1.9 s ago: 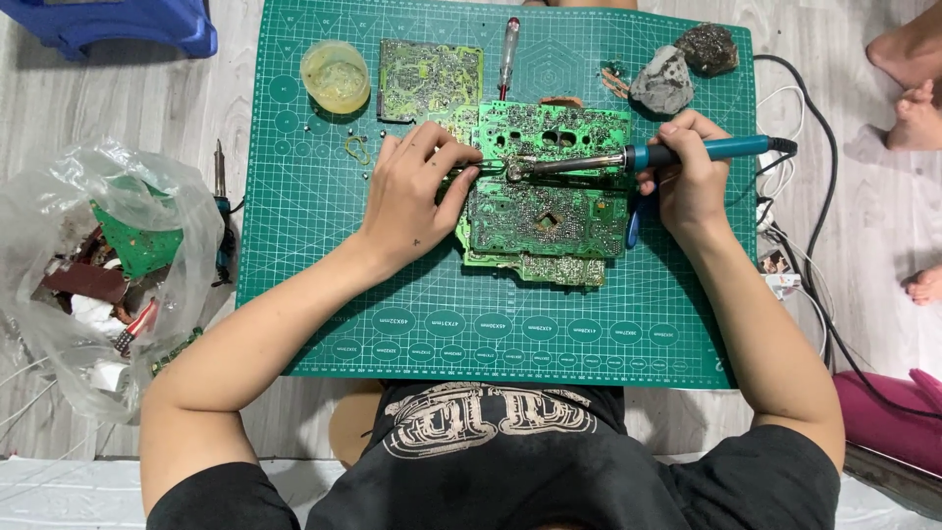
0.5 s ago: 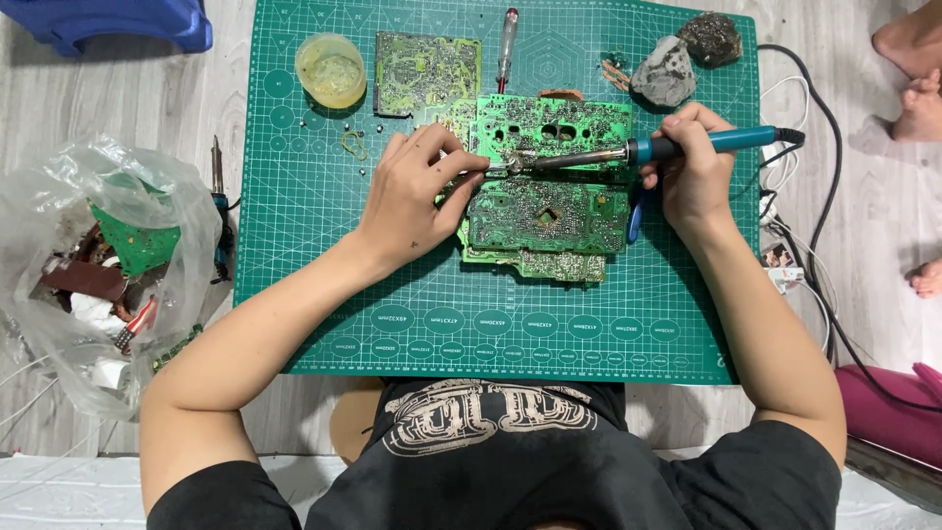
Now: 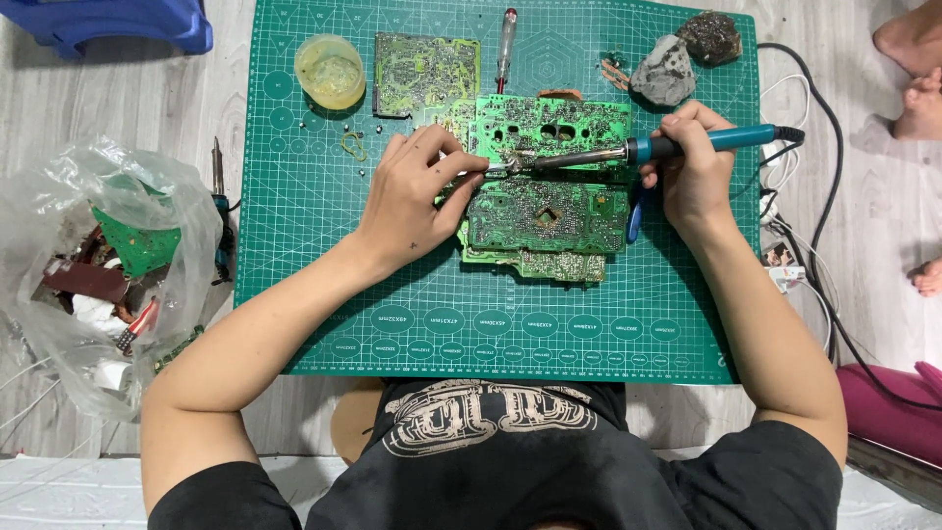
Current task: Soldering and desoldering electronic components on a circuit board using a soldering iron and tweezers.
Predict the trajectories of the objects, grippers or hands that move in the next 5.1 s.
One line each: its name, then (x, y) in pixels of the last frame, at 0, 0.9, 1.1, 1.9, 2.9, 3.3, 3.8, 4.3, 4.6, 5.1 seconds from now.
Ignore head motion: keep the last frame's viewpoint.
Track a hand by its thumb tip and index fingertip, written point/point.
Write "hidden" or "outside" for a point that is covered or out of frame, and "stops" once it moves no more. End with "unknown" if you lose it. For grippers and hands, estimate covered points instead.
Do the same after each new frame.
black tweezers: (480, 172) (474, 154) (475, 158) stops
left hand: (479, 168)/(486, 169) (469, 153)/(480, 147) (472, 155)/(481, 149) (481, 160)/(484, 160) stops

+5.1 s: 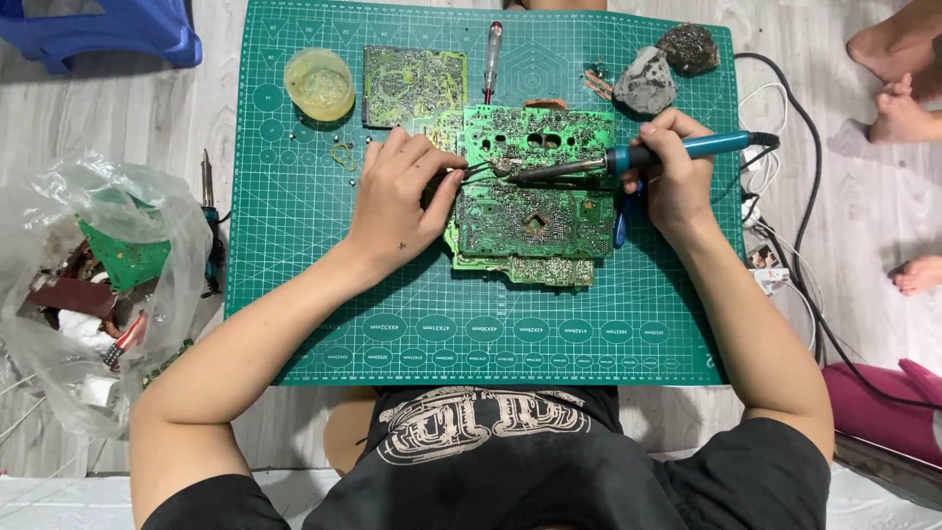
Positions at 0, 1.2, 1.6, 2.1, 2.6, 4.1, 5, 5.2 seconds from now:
black tweezers: (464, 171) (465, 176) (465, 175) (467, 176) (472, 178) (467, 186) (473, 192) (473, 192)

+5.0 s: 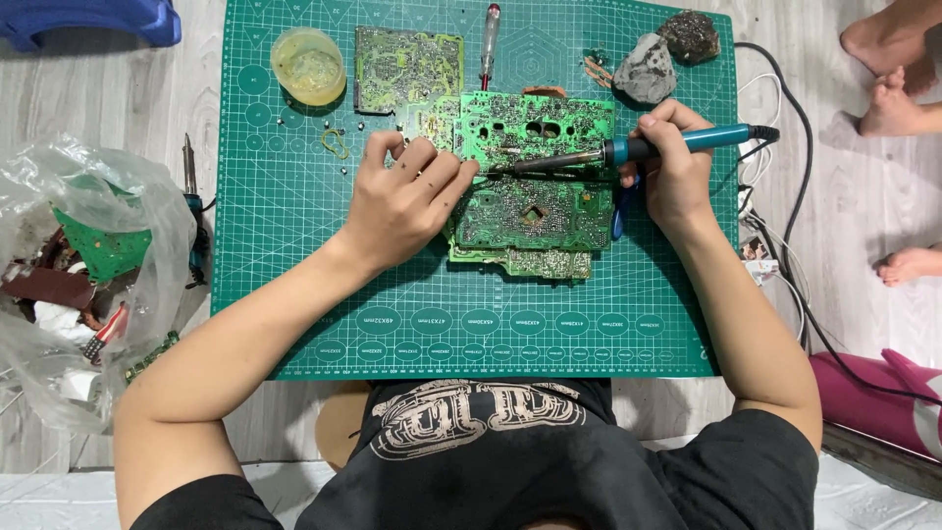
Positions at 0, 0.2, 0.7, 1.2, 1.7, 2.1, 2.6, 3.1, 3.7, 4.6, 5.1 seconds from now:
right hand: (647, 119)/(648, 133) (648, 120)/(647, 133) (651, 116)/(649, 131) (650, 114)/(650, 130) (649, 117)/(647, 131) (645, 113)/(641, 138) (645, 111)/(641, 137) (645, 111)/(641, 136) (650, 115)/(649, 132) (651, 111)/(650, 130) (666, 105)/(660, 125)

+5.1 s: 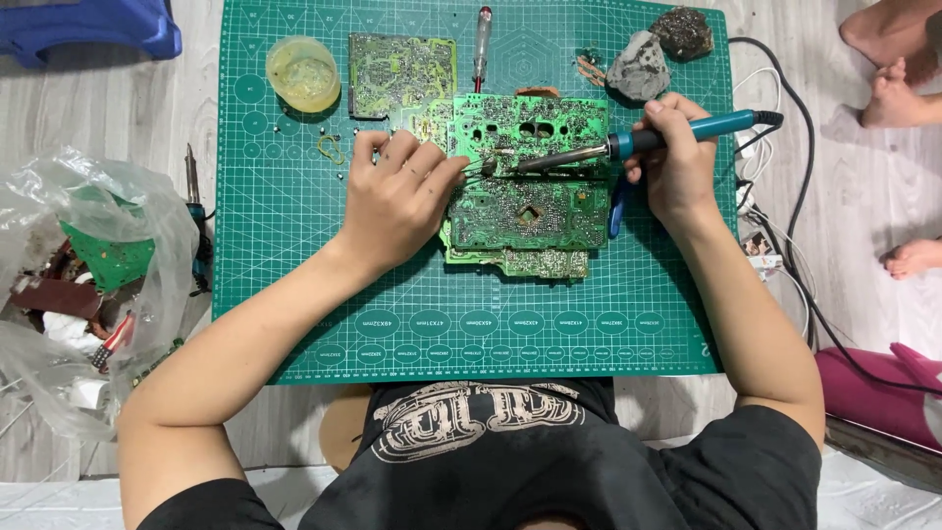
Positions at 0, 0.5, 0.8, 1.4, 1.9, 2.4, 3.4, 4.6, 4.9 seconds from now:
right hand: (654, 106)/(649, 125) (645, 106)/(640, 133) (640, 107)/(635, 134) (643, 109)/(637, 134) (638, 116)/(638, 141) (644, 114)/(644, 140) stops

